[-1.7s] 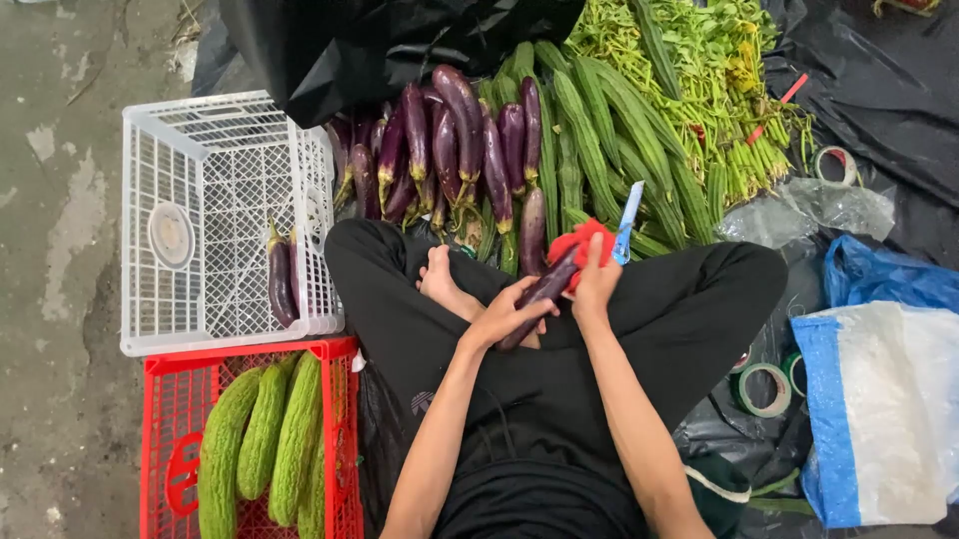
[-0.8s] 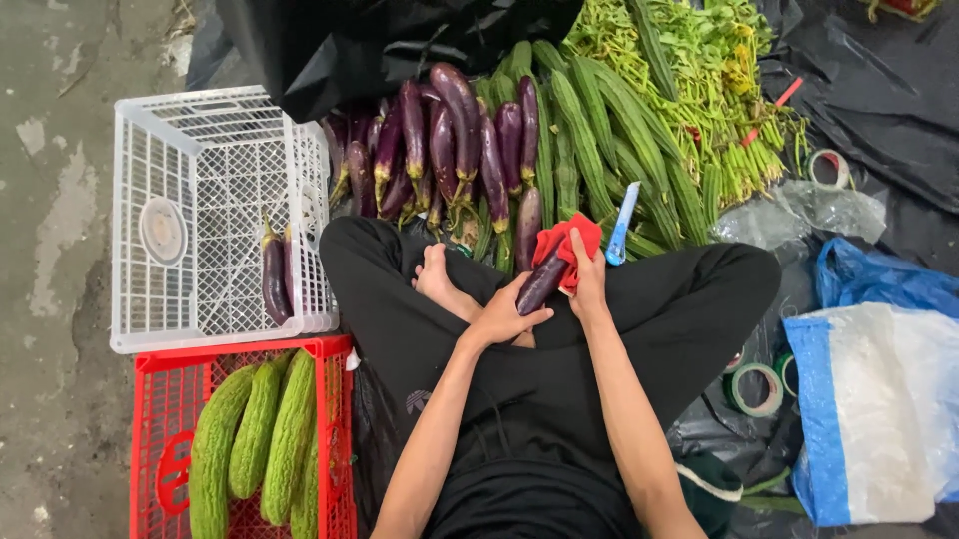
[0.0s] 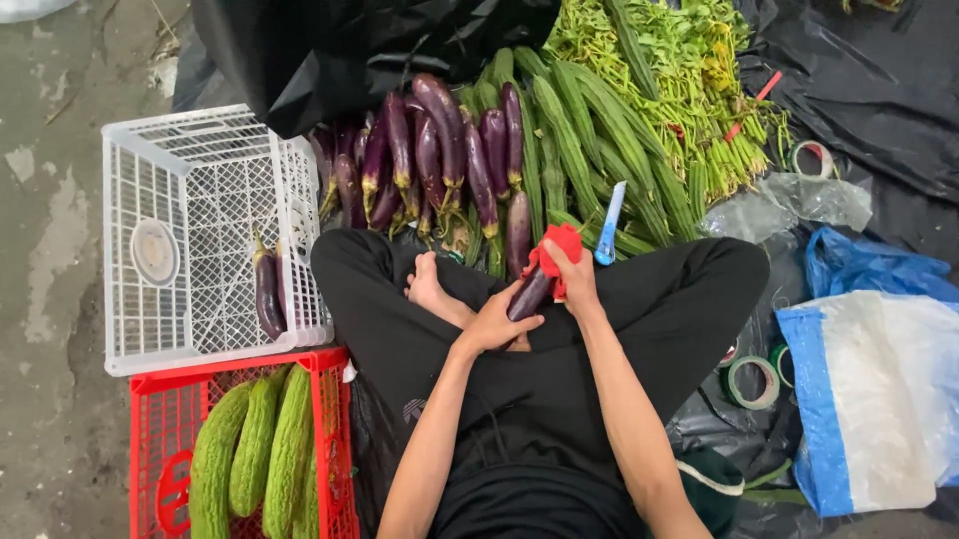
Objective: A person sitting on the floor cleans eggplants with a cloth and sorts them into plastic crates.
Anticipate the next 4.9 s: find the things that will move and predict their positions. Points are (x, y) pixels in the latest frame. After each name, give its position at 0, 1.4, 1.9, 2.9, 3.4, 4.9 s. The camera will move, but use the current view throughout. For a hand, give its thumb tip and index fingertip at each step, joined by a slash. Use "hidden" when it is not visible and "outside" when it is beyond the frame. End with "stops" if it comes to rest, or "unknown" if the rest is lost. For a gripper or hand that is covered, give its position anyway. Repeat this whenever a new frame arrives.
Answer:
long purple eggplant: (538, 283) (510, 255) (523, 265) (495, 255) (524, 270) (539, 280)
red cloth: (557, 255) (513, 268) (539, 243) (504, 266) (557, 245) (571, 242)
left hand: (552, 321)/(529, 282) (469, 264)/(498, 254) (489, 276)/(513, 255) (455, 255)/(440, 253) (477, 267)/(527, 268) (518, 279)/(528, 271)
right hand: (533, 237)/(542, 254) (497, 273)/(525, 232) (534, 248)/(563, 203) (488, 278)/(494, 237) (550, 235)/(556, 209) (590, 240)/(578, 242)

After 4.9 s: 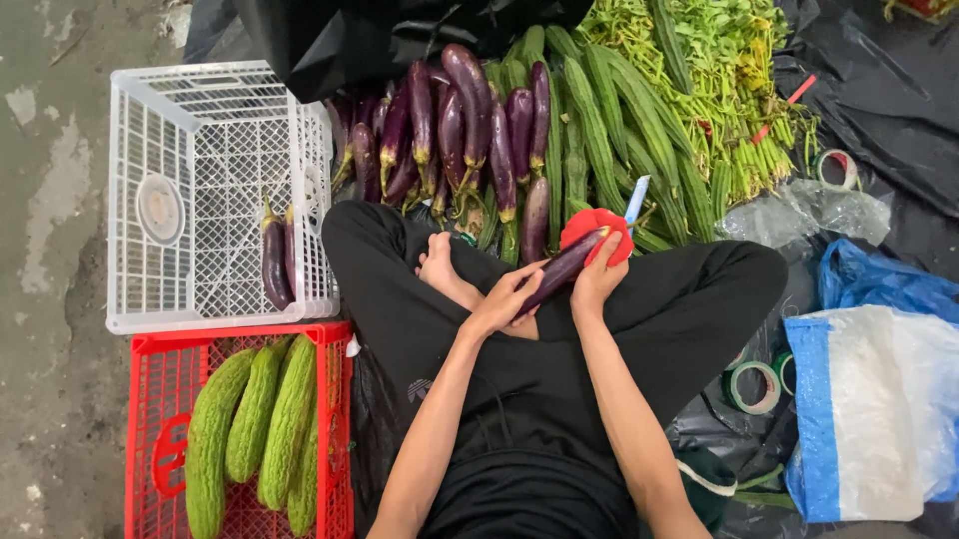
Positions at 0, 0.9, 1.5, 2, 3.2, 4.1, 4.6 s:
long purple eggplant: (559, 273) (562, 276) (558, 274) (565, 274) (555, 264) (557, 272) (501, 243)
red cloth: (595, 237) (594, 237) (585, 236) (590, 242) (536, 260) (575, 244) (515, 238)
left hand: (539, 269)/(547, 262) (550, 281)/(540, 310) (545, 280)/(552, 294) (548, 285)/(554, 287) (540, 270)/(534, 314) (469, 280)/(538, 290) (448, 233)/(447, 221)
right hand: (615, 237)/(601, 237) (620, 218)/(602, 223) (592, 227)/(594, 227) (628, 210)/(613, 225) (548, 255)/(552, 247) (583, 240)/(583, 234) (473, 319)/(483, 266)

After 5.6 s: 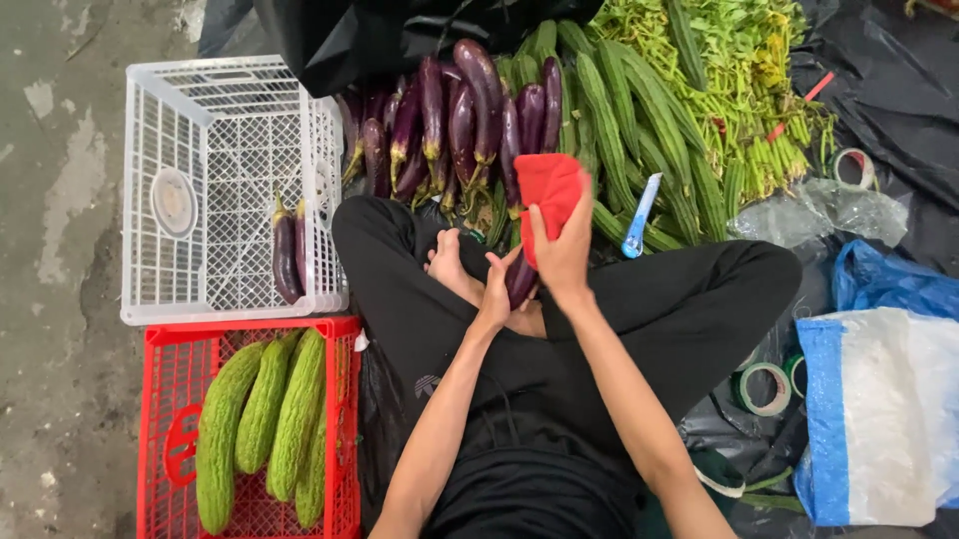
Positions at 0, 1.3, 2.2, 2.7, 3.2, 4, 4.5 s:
long purple eggplant: (529, 255) (543, 260) (526, 235) (541, 266) (537, 265) (543, 268) (534, 234)
red cloth: (548, 199) (567, 220) (532, 242) (563, 214) (558, 216) (560, 222) (544, 249)
left hand: (482, 253)/(539, 241) (489, 267)/(541, 243) (520, 249)/(522, 243) (530, 260)/(540, 244) (524, 263)/(541, 263) (531, 266)/(544, 254) (524, 248)/(528, 235)
right hand: (531, 208)/(582, 173) (572, 207)/(592, 176) (528, 244)/(547, 211) (559, 210)/(584, 180) (549, 214)/(569, 182) (554, 212)/(577, 181) (542, 240)/(557, 210)

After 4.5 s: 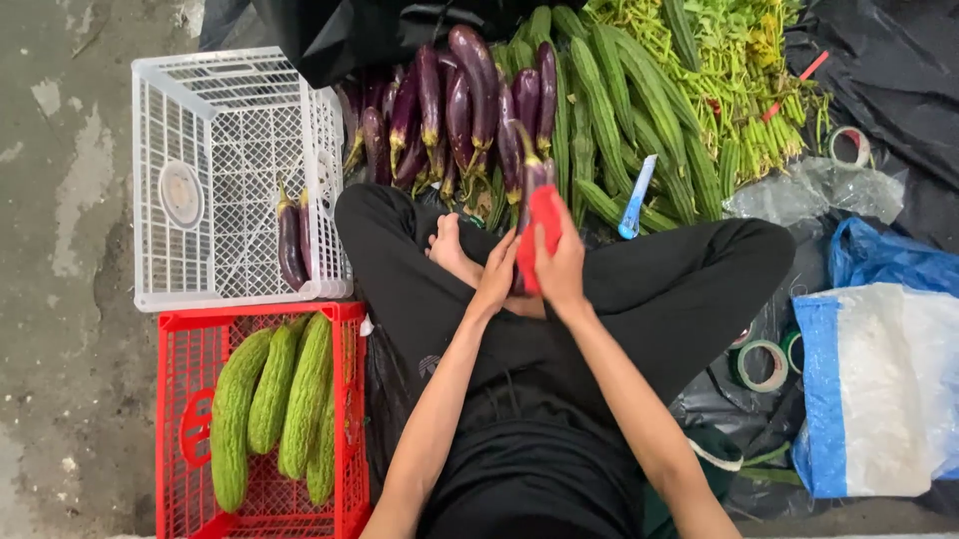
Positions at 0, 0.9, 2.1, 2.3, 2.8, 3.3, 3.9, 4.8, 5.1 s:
long purple eggplant: (530, 222) (534, 260) (530, 263) (508, 246) (522, 247) (528, 251) (524, 257) (512, 252) (499, 234)
red cloth: (539, 235) (544, 221) (545, 215) (511, 265) (533, 238) (538, 227) (538, 211) (529, 253) (533, 267)
left hand: (520, 235)/(524, 223) (522, 250)/(540, 243) (519, 250)/(538, 248) (467, 220)/(442, 214) (510, 241)/(527, 233) (510, 240)/(474, 212) (510, 245)/(527, 245) (507, 231)/(507, 227) (488, 231)/(476, 228)
right hand: (537, 226)/(551, 196) (543, 211)/(557, 182) (543, 207)/(561, 176) (495, 278)/(512, 240) (522, 230)/(548, 204) (527, 226)/(546, 187) (530, 209)/(547, 169) (508, 262)/(521, 218) (508, 290)/(533, 231)

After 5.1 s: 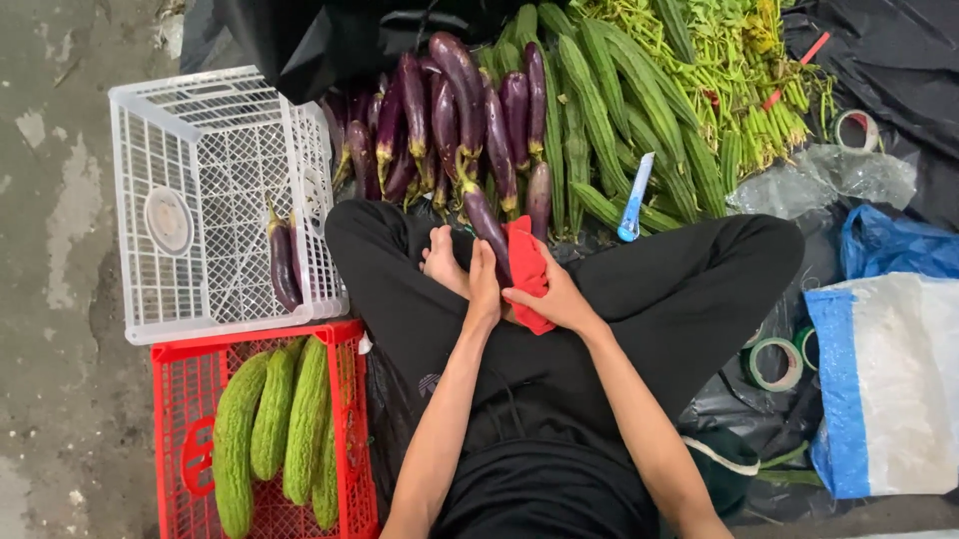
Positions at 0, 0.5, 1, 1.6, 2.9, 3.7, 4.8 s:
long purple eggplant: (493, 240) (539, 269) (540, 295) (522, 276) (548, 282) (545, 277) (504, 259)
red cloth: (527, 273) (580, 241) (583, 243) (532, 233) (581, 239) (559, 252) (563, 267)
left hand: (481, 238)/(469, 234) (544, 291)/(525, 260) (547, 297)/(556, 286) (498, 244)/(446, 221) (563, 321)/(554, 245) (569, 311)/(551, 282) (543, 285)/(507, 243)
right hand: (503, 298)/(526, 236) (630, 229)/(610, 245) (636, 229)/(593, 241) (514, 274)/(510, 246) (591, 220)/(581, 226) (553, 247)/(569, 206) (598, 233)/(603, 238)

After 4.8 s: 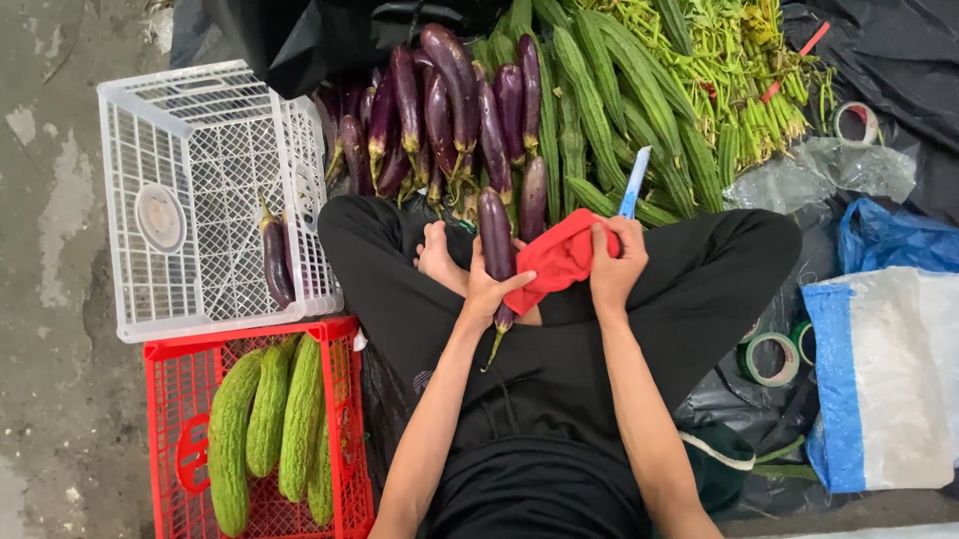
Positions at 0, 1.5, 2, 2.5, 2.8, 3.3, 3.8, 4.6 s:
long purple eggplant: (498, 252) (517, 359) stops
red cloth: (559, 258) (514, 256) (552, 151) (550, 217) (548, 194) (555, 188) (532, 196) (529, 210)
left hand: (539, 277)/(501, 234) (478, 232)/(507, 216) (433, 148)/(448, 126) (468, 245)/(471, 224) (485, 198)/(463, 154) (502, 217)/(463, 202) (507, 190)/(489, 189) (511, 216)/(496, 192)
right hand: (594, 223)/(599, 228) (546, 258)/(543, 249) (621, 144)/(644, 125) (624, 237)/(621, 211) (619, 181)/(664, 140) (621, 197)/(634, 196) (567, 202)/(565, 215) (546, 221)/(551, 202)

